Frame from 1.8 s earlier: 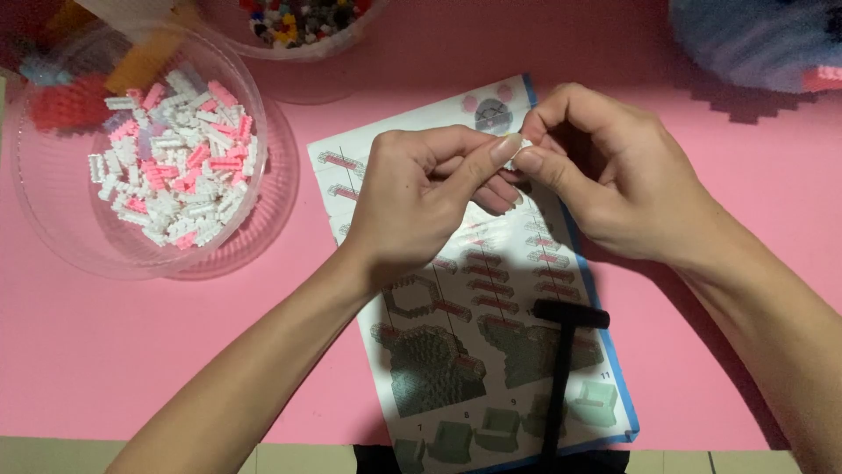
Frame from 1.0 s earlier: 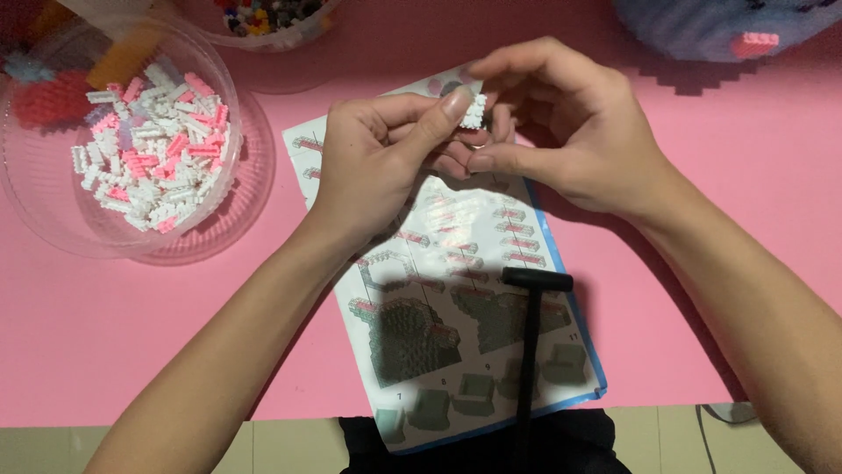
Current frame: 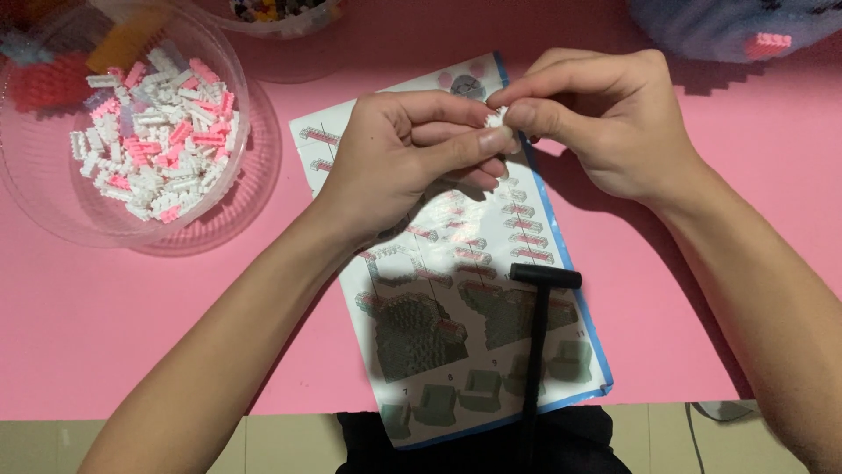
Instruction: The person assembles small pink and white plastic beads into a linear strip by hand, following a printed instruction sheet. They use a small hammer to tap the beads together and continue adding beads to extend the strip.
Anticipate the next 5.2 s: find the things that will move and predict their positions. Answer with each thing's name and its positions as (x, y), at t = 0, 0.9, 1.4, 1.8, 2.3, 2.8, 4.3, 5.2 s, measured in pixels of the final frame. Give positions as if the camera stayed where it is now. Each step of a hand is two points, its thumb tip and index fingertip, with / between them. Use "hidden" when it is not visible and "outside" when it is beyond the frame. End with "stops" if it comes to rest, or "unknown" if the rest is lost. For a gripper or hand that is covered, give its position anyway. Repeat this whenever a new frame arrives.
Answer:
white bead block: (497, 120) (494, 124) (495, 119) (479, 125) hidden hidden hidden hidden
pink ridged bead: hidden hidden hidden hidden hidden hidden (515, 138) (549, 164)
left hand: (498, 140)/(504, 127) (491, 144)/(480, 109) (496, 137)/(479, 84) (493, 135)/(476, 125) (273, 173)/(305, 160) (170, 186)/(172, 170) (173, 158)/(141, 146) (515, 163)/(517, 154)
right hand: (508, 107)/(497, 98) (508, 108)/(510, 102) (510, 97)/(511, 100) (488, 112)/(503, 114) (469, 103)/(479, 93) (240, 131)/(237, 145) (523, 152)/(497, 120) (534, 187)/(547, 138)

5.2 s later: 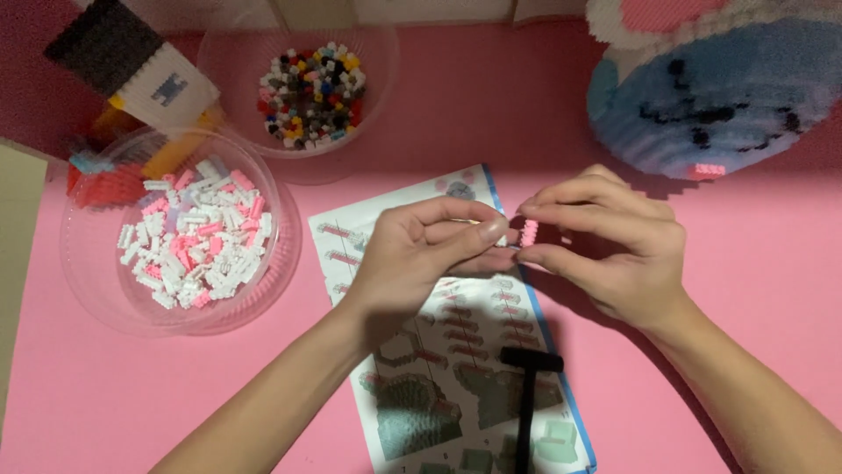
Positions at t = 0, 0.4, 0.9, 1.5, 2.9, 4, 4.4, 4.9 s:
pink ridged bead: (529, 233) (515, 243) (516, 252) (518, 243) (516, 235) (500, 229) stops
left hand: (499, 233)/(502, 223) (500, 236)/(503, 226) (509, 248)/(507, 229) (500, 232)/(508, 223) (499, 229)/(508, 222) (492, 219)/(502, 213) (493, 217)/(506, 211) (501, 215)/(515, 217)
right hand: (517, 252)/(526, 212) (507, 262)/(510, 222) (507, 258)/(515, 229) (511, 261)/(520, 227) (511, 247)/(518, 219) (494, 225)/(502, 219) (499, 222)/(510, 215) (500, 228)/(510, 219)

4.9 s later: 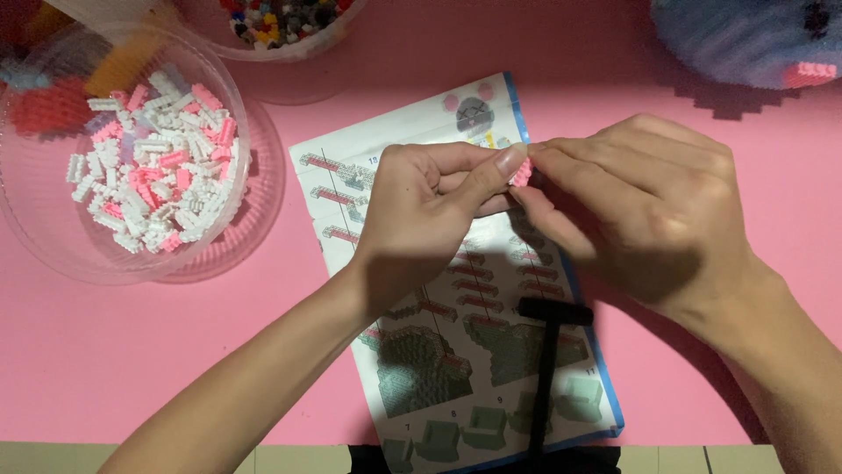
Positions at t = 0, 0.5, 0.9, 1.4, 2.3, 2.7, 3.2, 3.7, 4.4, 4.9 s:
pink ridged bead: (521, 172) (526, 176) (528, 174) (548, 211) (545, 206) (546, 222) (548, 225) (552, 222) hidden hidden
left hand: (522, 157)/(538, 160) (525, 160)/(540, 177) (529, 158)/(543, 166) (531, 179)/(533, 189) (520, 231)/(527, 216) (517, 244)/(498, 251) (531, 262)/(518, 241) (536, 243)/(539, 222) (182, 212)/(152, 192) (140, 191)/(133, 184)
right hand: (519, 174)/(532, 163) (523, 171)/(537, 164) (523, 172)/(538, 161) (545, 222)/(556, 196) (547, 190)/(585, 246) (541, 220)/(575, 253) (537, 219)/(577, 257) (634, 238)/(624, 231) (203, 157)/(210, 154) (218, 138)/(210, 145)

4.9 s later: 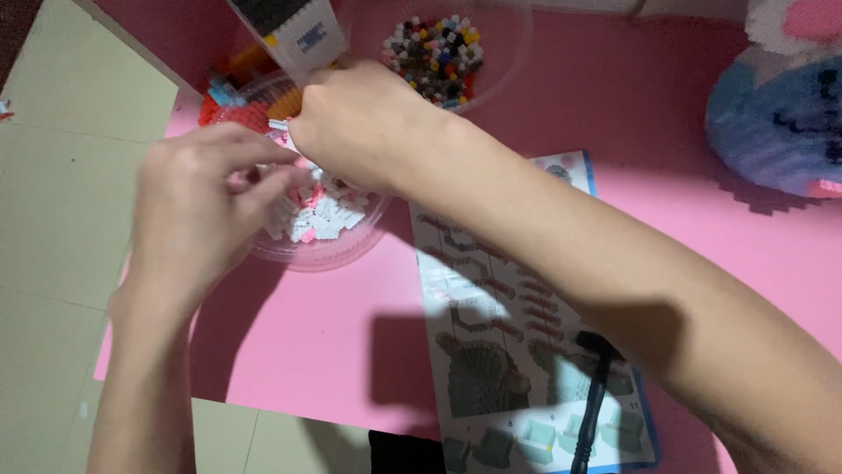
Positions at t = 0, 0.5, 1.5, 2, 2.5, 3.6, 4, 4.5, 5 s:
pink ridged bead: hidden (345, 307) (610, 212) (607, 219) hidden (611, 233) stops
white ridged bead: hidden hidden (660, 233) (628, 234) (610, 245) (626, 236) stops
left hand: (302, 167)/(297, 162) (345, 297)/(335, 275) (616, 226)/(618, 217) (616, 231)/(619, 224) (612, 230)/(610, 224) (614, 225)/(625, 227) stops
right hand: (342, 142)/(335, 147) (330, 161)/(337, 142) (652, 254)/(668, 217) (621, 241)/(656, 240) (611, 257)/(630, 227) (620, 253)/(642, 223) (625, 253)/(638, 221) (623, 245)/(636, 221) (614, 241)/(635, 223)

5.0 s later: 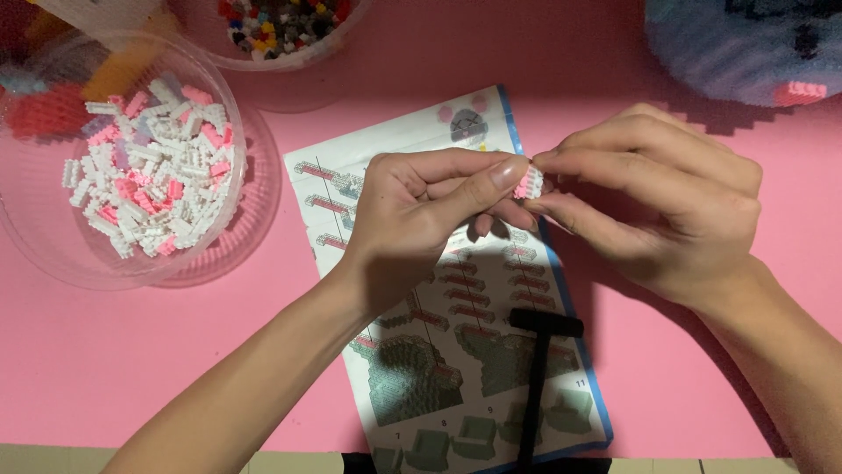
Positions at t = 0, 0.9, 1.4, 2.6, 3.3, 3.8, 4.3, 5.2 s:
pink ridged bead: (522, 184) (515, 184) (517, 185) (581, 243) (581, 243) (581, 243) (588, 261) hidden
white ridged bead: (534, 183) (527, 182) (526, 184) (593, 243) (593, 243) (593, 243) (600, 262) hidden
left hand: (515, 172)/(532, 172) (510, 167)/(531, 175) (513, 167)/(532, 174) (546, 217)/(539, 202) (500, 417)/(492, 335) (553, 343)/(553, 270) (563, 324)/(586, 260) (88, 237)/(61, 204)
right hand: (523, 188)/(542, 164) (518, 178)/(531, 165) (517, 183)/(534, 169) (532, 451)/outside (558, 435)/(586, 433) (620, 248)/(643, 315) (595, 249)/(634, 300) (209, 201)/(240, 184)

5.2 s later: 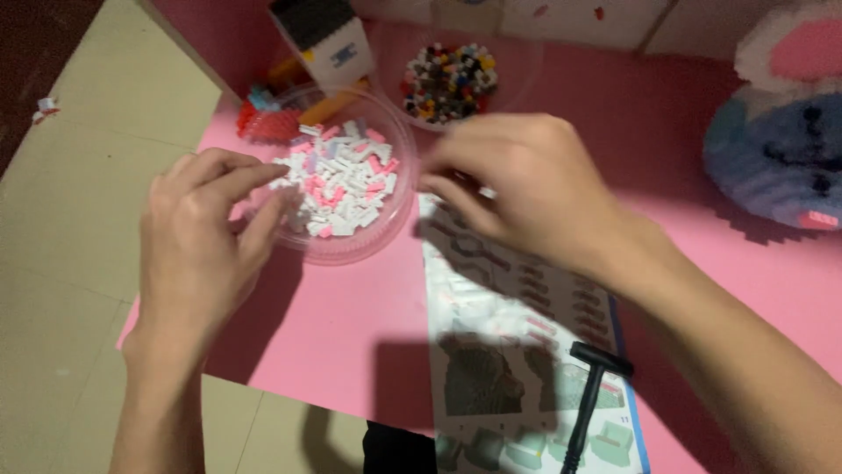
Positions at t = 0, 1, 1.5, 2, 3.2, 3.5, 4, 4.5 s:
pink ridged bead: hidden hidden hidden (595, 229) (607, 272) stops
white ridged bead: hidden (344, 153) (398, 157) (656, 262) (619, 274) stops
left hand: (293, 196)/(283, 172) (304, 190)/(295, 193) (343, 209)/(299, 142) (591, 240)/(598, 225) (605, 264)/(614, 255) stops
right hand: (414, 183)/(427, 179) (360, 161)/(356, 150) (391, 169)/(391, 165) (654, 286)/(663, 247) (611, 278)/(624, 257) (613, 277)/(627, 256) (617, 286)/(623, 255) (620, 282)/(622, 256)

